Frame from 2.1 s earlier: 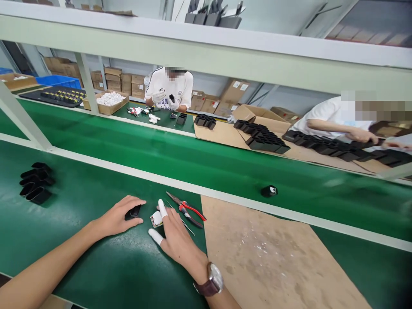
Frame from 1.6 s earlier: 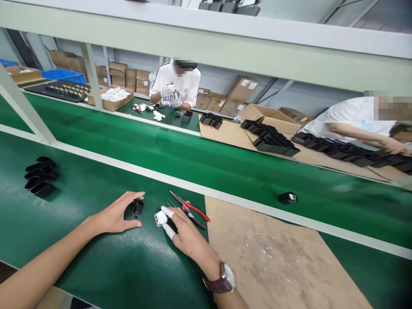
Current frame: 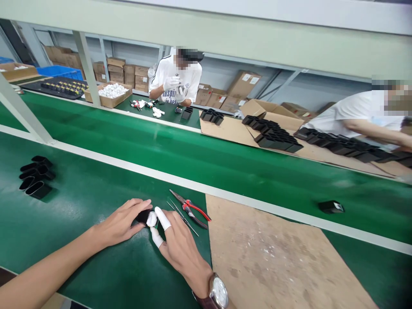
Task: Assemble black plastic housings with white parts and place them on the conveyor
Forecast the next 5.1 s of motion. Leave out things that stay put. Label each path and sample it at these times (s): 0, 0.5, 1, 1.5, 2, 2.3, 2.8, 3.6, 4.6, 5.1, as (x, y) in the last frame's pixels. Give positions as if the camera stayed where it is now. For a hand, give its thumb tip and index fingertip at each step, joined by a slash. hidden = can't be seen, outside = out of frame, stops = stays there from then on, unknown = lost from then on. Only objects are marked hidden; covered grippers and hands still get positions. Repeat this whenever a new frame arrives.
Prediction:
black plastic housing: (144, 216) (142, 215) (142, 215) (142, 214) (141, 215) (140, 214) (140, 215) (136, 220) (137, 225) (143, 216)
white part with circuit board: (151, 219) (150, 217) (149, 217) (149, 217) (149, 219) (149, 219) (147, 219) (144, 217) stops
metal tweezers: (184, 219) (184, 219) (184, 219) (184, 219) (184, 219) (184, 219) (184, 219) (184, 219) (184, 219) (161, 212)
left hand: (141, 220)/(151, 200) (144, 223)/(149, 199) (145, 223)/(149, 199) (143, 222)/(148, 200) (142, 221)/(147, 198) (141, 220)/(145, 197) (141, 221)/(145, 199) (142, 226)/(147, 204) (142, 229)/(151, 203) (141, 224)/(147, 198)
right hand: (158, 227)/(154, 208) (158, 226)/(156, 207) (159, 228)/(154, 213) (158, 228)/(154, 217) (159, 230)/(153, 220) (159, 230)/(152, 221) (157, 230)/(149, 222) (148, 230)/(144, 220) (151, 231)/(147, 218) (173, 222)/(166, 221)

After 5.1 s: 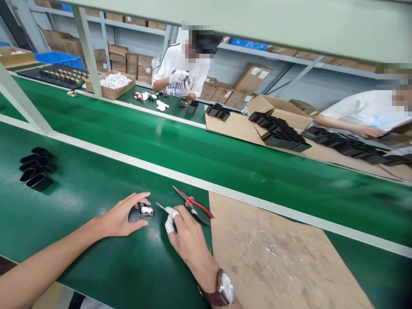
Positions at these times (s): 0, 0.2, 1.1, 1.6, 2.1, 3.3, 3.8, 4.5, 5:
black plastic housing: (146, 212) (146, 214) (144, 217) (141, 218) (142, 217) (150, 213) (156, 213) (167, 221) (163, 205)
white part with circuit board: (147, 210) (147, 212) (145, 215) (145, 216) (146, 215) hidden (156, 211) hidden hidden
metal tweezers: (164, 209) (160, 213) (153, 216) (155, 216) (156, 216) (184, 210) stops
left hand: (144, 220)/(151, 194) (145, 220)/(152, 195) (146, 223)/(154, 197) (146, 224)/(153, 196) (147, 224)/(153, 196) (146, 222)/(149, 221) (146, 222)/(152, 225) (153, 208)/(150, 213) (143, 193)/(140, 193)
right hand: (177, 219)/(169, 218) (172, 222)/(167, 229) (167, 224)/(160, 228) (171, 223)/(165, 230) (170, 224)/(160, 226) (157, 224)/(151, 215) (158, 223)/(155, 211) (151, 224)/(159, 202) (174, 213)/(173, 199)

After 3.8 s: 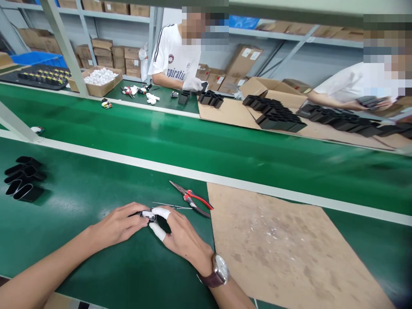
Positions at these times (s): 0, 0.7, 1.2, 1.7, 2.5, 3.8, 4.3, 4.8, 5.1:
black plastic housing: (148, 216) (164, 232) (166, 221) (172, 204) (201, 164) stops
white part with circuit board: (148, 215) hidden hidden (172, 201) (202, 160) stops
black plastic housing: (28, 193) (28, 193) (28, 193) (28, 193) (28, 193) (28, 193) (125, 196) (129, 213) (133, 210)
white part with circuit board: (37, 130) (37, 130) (37, 130) (37, 130) (37, 130) (117, 148) (158, 217) (148, 215) (142, 220)
left hand: (143, 223)/(149, 226) (148, 209)/(146, 215) (136, 195)/(134, 194) (145, 186)/(142, 176) (103, 178)/(100, 165) (124, 152)/(123, 139) (139, 214)/(146, 192) (127, 232)/(137, 199) (133, 220)/(138, 200)
right hand: (155, 224)/(150, 211) (147, 226)/(154, 203) (172, 211)/(169, 196) (172, 211)/(166, 206) (169, 217)/(156, 215) (169, 221)/(157, 213) (154, 217)/(155, 200) (154, 217)/(151, 201) (154, 222)/(147, 208)

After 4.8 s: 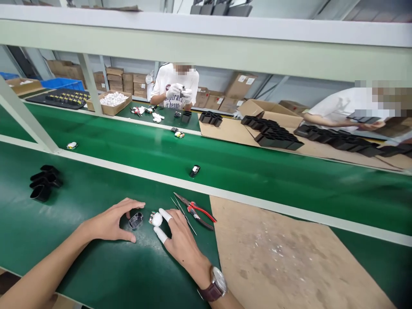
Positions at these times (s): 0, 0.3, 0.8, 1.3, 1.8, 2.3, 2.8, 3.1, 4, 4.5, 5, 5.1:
metal tweezers: (185, 216) (185, 216) (185, 216) (185, 216) (185, 216) (185, 216) (173, 210) (171, 214) (158, 226) (153, 229) (161, 222) (163, 220)
black plastic housing: (136, 221) (140, 218) (143, 222) (142, 222) (144, 225) (148, 226) (148, 226) (148, 226) (147, 228) (146, 231) (149, 229) (151, 230)
white part with circuit board: (156, 220) (153, 222) (150, 225) (150, 225) (150, 225) (148, 224) (148, 224) (148, 224) (149, 226) (148, 228) (150, 227) (152, 228)
white part with circuit board: (72, 145) (72, 145) (72, 145) (72, 145) (72, 145) (72, 145) (121, 156) (150, 190) (146, 193) stops
left hand: (135, 238)/(145, 206) (140, 227)/(146, 207) (142, 226)/(149, 208) (143, 227)/(151, 210) (145, 232)/(151, 212) (146, 237)/(152, 207) (128, 157)/(125, 149) (150, 191)/(150, 178) (148, 236)/(150, 227) (149, 238)/(152, 227) stops
right hand: (160, 225)/(158, 209) (161, 228)/(155, 213) (158, 232)/(153, 215) (157, 233)/(153, 214) (155, 236)/(151, 228) (167, 220)/(164, 210) (184, 220)/(174, 212) (180, 222)/(171, 216) (173, 235)/(165, 240) (166, 235)/(159, 243) (176, 227)/(165, 222) (177, 227)/(167, 221)

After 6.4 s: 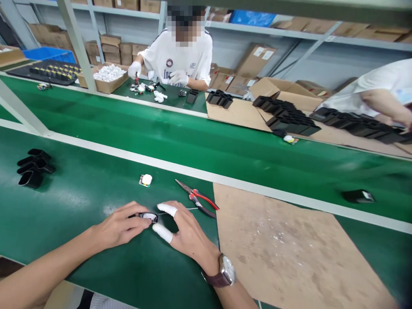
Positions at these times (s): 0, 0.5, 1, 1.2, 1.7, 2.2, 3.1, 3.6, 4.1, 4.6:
black plastic housing: (148, 218) (141, 205) (138, 199) (139, 200) (147, 183) (139, 143) (211, 169) stops
white part with circuit board: (149, 216) hidden hidden hidden hidden (141, 139) (213, 166) stops
white part with circuit board: (146, 180) (146, 180) (146, 180) (146, 180) (146, 180) (146, 180) (142, 185) (153, 204) (150, 211) (151, 212)
black plastic housing: (31, 179) (31, 179) (31, 179) (31, 179) (31, 179) (31, 179) (105, 187) (137, 197) (140, 207) (141, 209)
left hand: (144, 223)/(151, 225) (138, 198)/(139, 198) (134, 190)/(136, 188) (133, 190)/(134, 188) (139, 172)/(133, 166) (135, 156)/(129, 142) (107, 198)/(103, 200) (139, 213)/(140, 182) (140, 214)/(145, 195) (141, 214)/(147, 195)
right hand: (159, 222)/(158, 207) (166, 210)/(162, 198) (171, 211)/(164, 199) (181, 215)/(168, 199) (184, 210)/(172, 196) (186, 206)/(174, 196) (149, 192)/(142, 187) (158, 209)/(153, 196) (158, 220)/(155, 204) (162, 221)/(154, 203)

